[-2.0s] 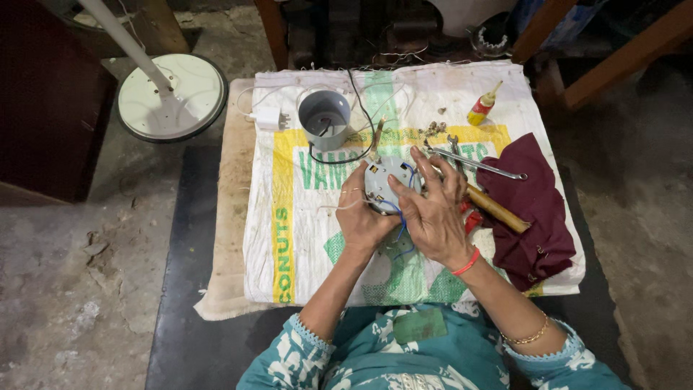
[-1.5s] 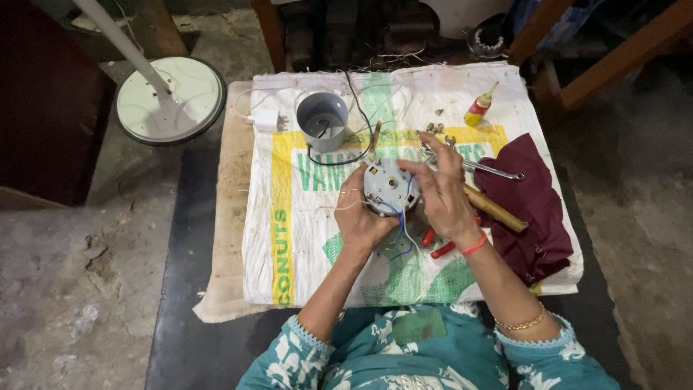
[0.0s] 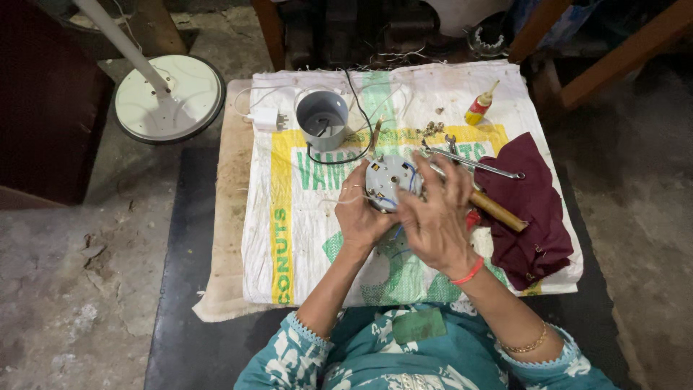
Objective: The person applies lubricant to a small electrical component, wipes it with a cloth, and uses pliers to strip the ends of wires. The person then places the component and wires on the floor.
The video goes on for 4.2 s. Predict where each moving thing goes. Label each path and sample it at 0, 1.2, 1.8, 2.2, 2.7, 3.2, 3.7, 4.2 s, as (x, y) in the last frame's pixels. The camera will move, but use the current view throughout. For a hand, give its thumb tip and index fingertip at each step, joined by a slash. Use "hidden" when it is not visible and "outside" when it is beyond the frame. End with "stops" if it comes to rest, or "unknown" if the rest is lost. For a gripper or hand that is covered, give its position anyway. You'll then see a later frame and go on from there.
grey electric motor with wires: (391, 184) (388, 183) (389, 183) (387, 185) (380, 170) (395, 170) stops
left hand: (405, 205)/(366, 162) (404, 209)/(365, 162) (399, 210)/(365, 161) (399, 210)/(357, 156) (403, 195)/(362, 147) (422, 195)/(376, 142) (417, 197)/(374, 146) (422, 201)/(373, 146)
right hand: (401, 206)/(398, 193) (400, 205)/(398, 177) (405, 195)/(384, 188) (438, 195)/(417, 192) (411, 204)/(404, 193) (403, 199)/(397, 198) (406, 200)/(397, 197) (411, 203)/(402, 195)

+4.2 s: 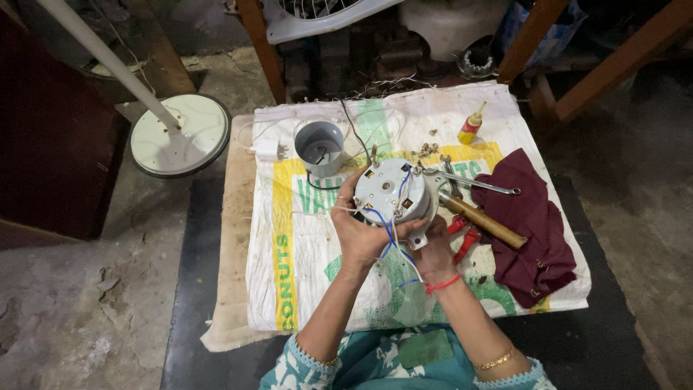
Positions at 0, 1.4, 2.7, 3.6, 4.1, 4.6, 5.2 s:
grey electric motor with wires: (395, 196) (394, 192) (380, 200) (387, 210) (391, 212) (386, 213) (393, 212)
maroon cloth: (527, 226) (527, 226) (527, 226) (518, 222) (544, 222) (458, 224) (465, 231)
long silver wrench: (473, 182) (473, 182) (461, 179) (436, 147) stops
left hand: (420, 221)/(370, 169) (421, 218)/(372, 168) (404, 226)/(360, 177) (405, 232)/(364, 187) (402, 236)/(370, 188) (396, 222)/(371, 188) (401, 223)/(374, 188)
right hand: (413, 222)/(403, 215) (397, 235)/(398, 219) (477, 188)/(472, 170) (532, 165)/(540, 164) (571, 181)/(573, 168) (394, 219)/(381, 201) (425, 236)/(401, 222)

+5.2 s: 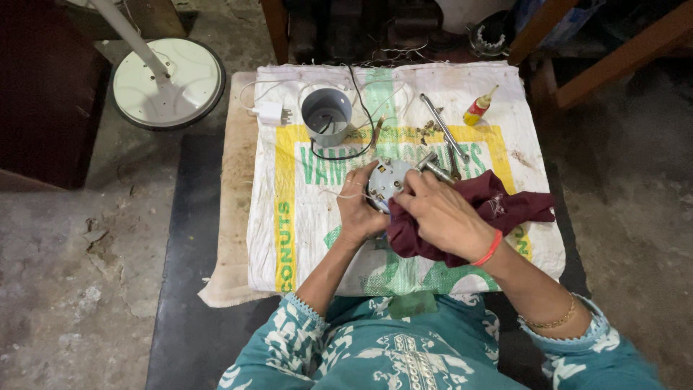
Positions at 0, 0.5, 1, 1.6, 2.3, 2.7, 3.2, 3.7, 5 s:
maroon cloth: (471, 214) (466, 196) (467, 205) (457, 214) (464, 200) (465, 204) (458, 222) (462, 209) (458, 224)
left hand: (398, 198)/(375, 161) (400, 206)/(377, 161) (400, 208)/(375, 161) (402, 204)/(378, 160) (389, 198)/(375, 159) (394, 204)/(378, 158) (397, 212)/(382, 159) stops
right hand: (421, 212)/(399, 198) (406, 184)/(389, 183) (426, 195)/(404, 183) (430, 177)/(416, 166) (395, 200)/(375, 176) (414, 213)/(391, 205) (423, 161)/(403, 150) (422, 190)/(396, 171) (447, 186)/(437, 180)

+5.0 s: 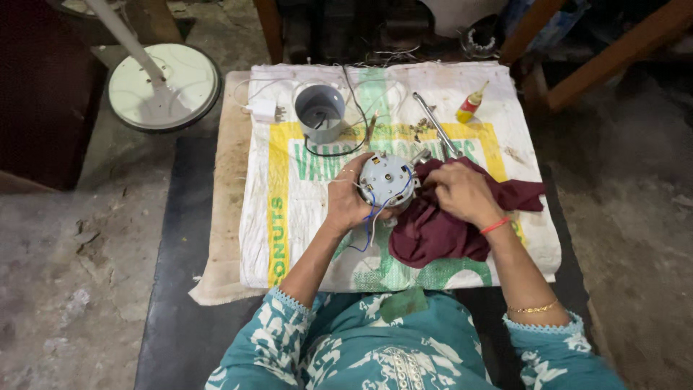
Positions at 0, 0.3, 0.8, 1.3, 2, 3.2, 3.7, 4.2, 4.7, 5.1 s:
grey electric motor with wires: (388, 182) (388, 182) (386, 183) (382, 189) (384, 182) (363, 177) (371, 169) (369, 170) stops
maroon cloth: (453, 219) (452, 217) (459, 210) (451, 205) (446, 203) (444, 200) (452, 207) (451, 203) (447, 209) (449, 212)
left hand: (393, 210)/(370, 152) (395, 207)/(371, 151) (394, 212)/(371, 155) (387, 217)/(374, 156) (389, 206)/(368, 157) (332, 174)/(366, 167) (339, 169)/(368, 159) (349, 172)/(375, 161) (343, 170)/(375, 161) (333, 171)/(362, 162)
right hand: (442, 185)/(432, 179) (430, 189)/(423, 169) (420, 198)/(421, 175) (388, 180)/(385, 170) (472, 161)/(473, 157) (402, 192)/(384, 166) (388, 204)/(389, 181) (397, 174)/(407, 151) (368, 208)/(387, 171) (390, 232)/(383, 197)

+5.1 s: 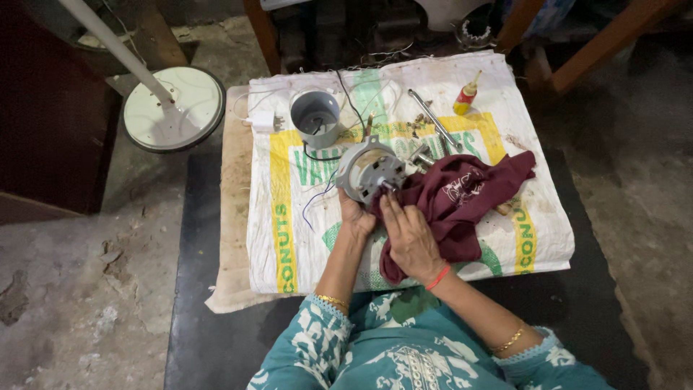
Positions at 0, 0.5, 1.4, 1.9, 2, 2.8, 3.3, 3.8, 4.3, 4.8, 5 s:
grey electric motor with wires: (371, 174) (365, 176) (371, 172) (387, 172) (383, 176) (381, 173) (377, 171) (377, 184) (368, 178) stops
maroon cloth: (455, 206) (449, 193) (450, 206) (446, 209) (436, 210) (454, 210) (449, 209) (436, 215) (447, 213) (436, 224) (445, 217)
left hand: (337, 175)/(366, 163) (333, 178)/(366, 166) (338, 172)/(368, 160) (367, 182)/(389, 178) (362, 178)/(379, 170) (375, 177)/(386, 171) (374, 177)/(385, 173) (353, 181)/(374, 174) (346, 180)/(373, 172) (342, 178)/(370, 169) (337, 183)/(362, 174)
right hand: (397, 230)/(387, 196) (406, 187)/(372, 168) (383, 216)/(391, 183) (409, 227)/(388, 199) (459, 192)/(445, 162) (392, 186)/(401, 160) (384, 189)/(396, 156) (445, 158)/(432, 164) (385, 191)/(402, 153) (426, 182)/(420, 194) (456, 173)/(453, 181)

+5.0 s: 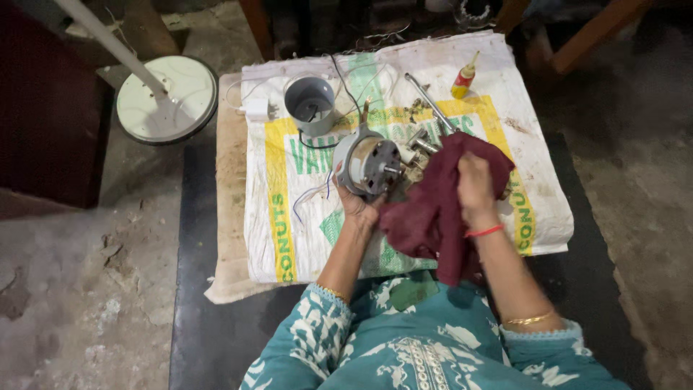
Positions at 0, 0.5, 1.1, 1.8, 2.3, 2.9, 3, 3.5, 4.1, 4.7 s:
grey electric motor with wires: (368, 164) (365, 156) (374, 156) (384, 155) (374, 171) (379, 170) (382, 170) (390, 181) (388, 171) (380, 164)
maroon cloth: (444, 204) (447, 200) (446, 188) (449, 193) (451, 194) (450, 199) (450, 199) (453, 200) (441, 211) (449, 200)
left hand: (335, 172)/(360, 162) (342, 162)/(368, 153) (366, 159)/(373, 145) (361, 161)/(374, 148) (375, 188)/(373, 158) (379, 179)/(376, 158) (383, 181)/(378, 156) (367, 185)/(382, 167) (354, 149)/(395, 155) (345, 163)/(365, 155)
right hand: (455, 159)/(452, 167) (372, 204)/(384, 169) (374, 166)/(379, 136) (375, 198)/(381, 167) (393, 165)/(395, 140) (398, 164)/(407, 140) (398, 178)/(412, 142) (493, 129)/(485, 115) (421, 165)/(419, 158) (381, 190)/(371, 175)

